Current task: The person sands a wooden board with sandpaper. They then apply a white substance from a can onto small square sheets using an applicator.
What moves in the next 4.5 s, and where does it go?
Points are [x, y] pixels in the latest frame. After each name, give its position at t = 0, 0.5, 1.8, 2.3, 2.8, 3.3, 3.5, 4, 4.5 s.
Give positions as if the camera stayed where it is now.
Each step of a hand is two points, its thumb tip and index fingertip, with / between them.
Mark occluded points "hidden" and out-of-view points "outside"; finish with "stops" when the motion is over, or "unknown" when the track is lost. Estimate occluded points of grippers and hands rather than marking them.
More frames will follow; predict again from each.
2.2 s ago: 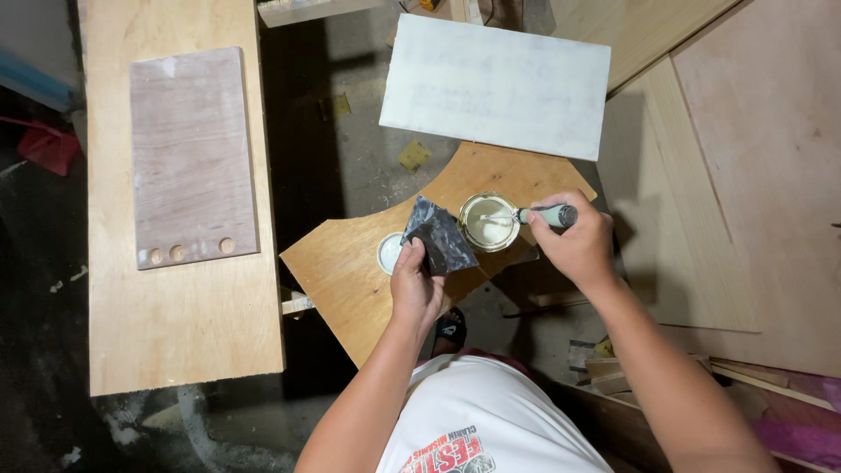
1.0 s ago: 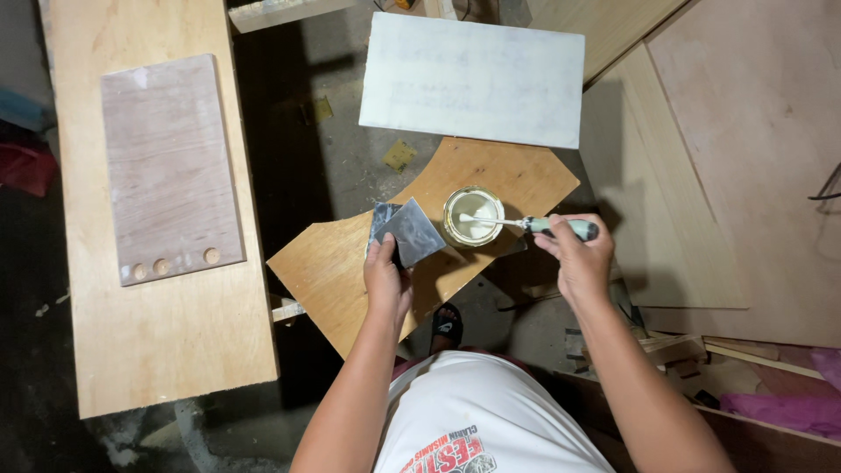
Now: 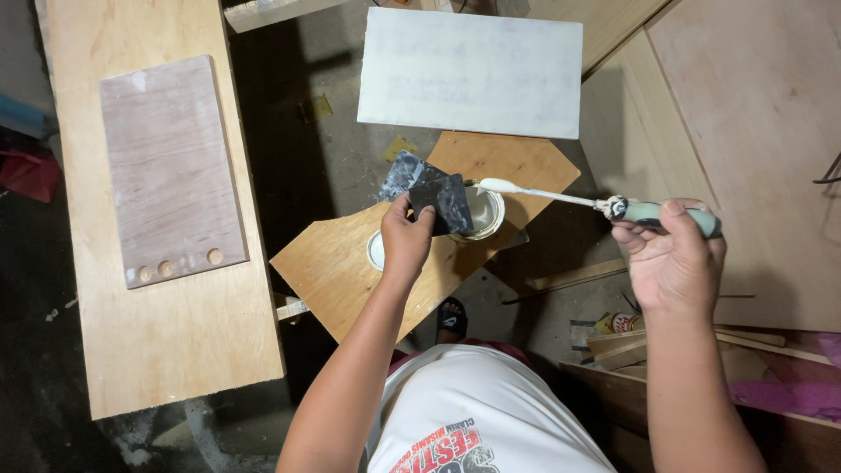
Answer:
pair of square metal scraper sheets: [430, 196] [443, 206] [443, 217] [443, 220] [441, 225] [441, 230] [420, 229] [424, 213] [438, 211]
green-handled screwdriver: [611, 208] [553, 225] [539, 236] [538, 238] [537, 245] [542, 236] [560, 208] [494, 206] [495, 212]
left hand: [430, 214]/[434, 206] [440, 227]/[437, 212] [442, 236]/[440, 225] [442, 238]/[440, 227] [441, 245]/[439, 233] [440, 247]/[438, 236] [417, 244]/[412, 233] [413, 226]/[412, 222] [421, 221]/[422, 211]
right hand: [665, 213]/[672, 218] [590, 229]/[595, 229] [556, 254]/[542, 231] [554, 255]/[540, 231] [551, 260]/[536, 240] [565, 247]/[541, 237] [581, 222]/[562, 212] [521, 207]/[520, 210] [510, 233]/[519, 230]

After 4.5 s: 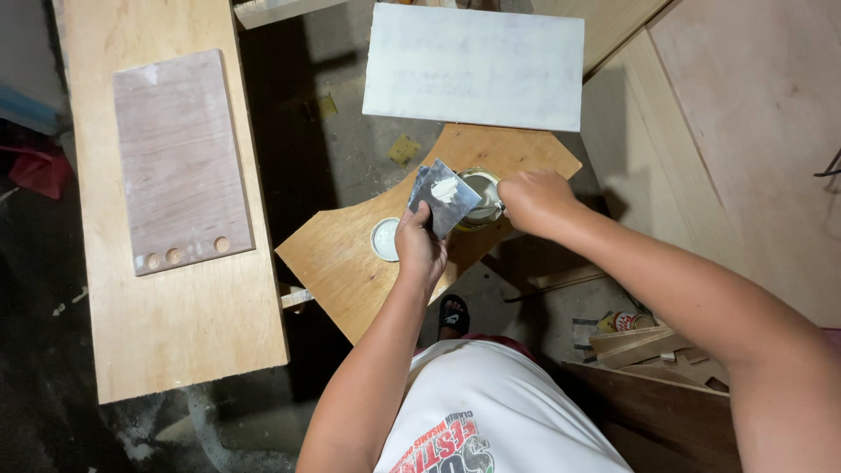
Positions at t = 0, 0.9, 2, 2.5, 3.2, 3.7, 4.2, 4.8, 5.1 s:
pair of square metal scraper sheets: [443, 197] [402, 196] [459, 199] [458, 204] [461, 208] [458, 217] [458, 221] [420, 225] [361, 235]
green-handled screwdriver: [499, 198] [552, 223] [559, 216] [557, 227] [554, 237] [554, 232] [550, 241] [558, 187] [508, 163]
left hand: [426, 206]/[427, 197] [392, 206]/[389, 198] [448, 205]/[451, 208] [451, 212]/[456, 204] [455, 215]/[460, 207] [451, 224]/[456, 218] [453, 227]/[457, 221] [408, 232]/[407, 223] [352, 249]/[350, 238]
right hand: [514, 219]/[523, 216] [567, 248]/[571, 228] [571, 230]/[569, 227] [575, 236]/[555, 235] [565, 257]/[551, 241] [562, 254]/[550, 229] [562, 263]/[549, 238] [580, 198]/[561, 188] [510, 180]/[513, 159]

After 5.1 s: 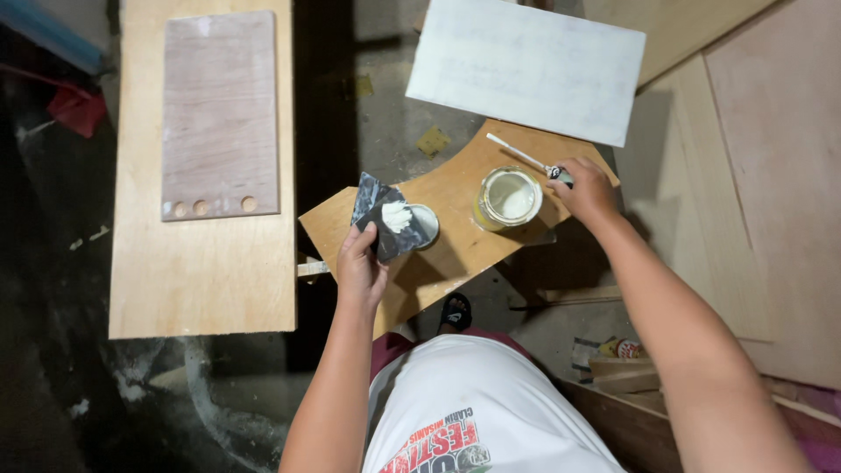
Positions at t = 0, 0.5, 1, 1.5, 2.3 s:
pair of square metal scraper sheets: [389, 218] [355, 240] [383, 228] [376, 231] [396, 231]
green-handled screwdriver: [547, 169] [518, 167] stops
round metal can lid: [422, 223] [422, 223] [413, 228] [415, 229] [509, 191]
left hand: [378, 230]/[377, 219] [349, 250]/[345, 238] [376, 232]/[372, 218] [369, 241]/[367, 227] [381, 236]/[383, 227]
right hand: [544, 188]/[551, 166] [576, 192]/[572, 197] [445, 231]/[437, 230] [450, 235]/[451, 219] [515, 232]/[504, 229]

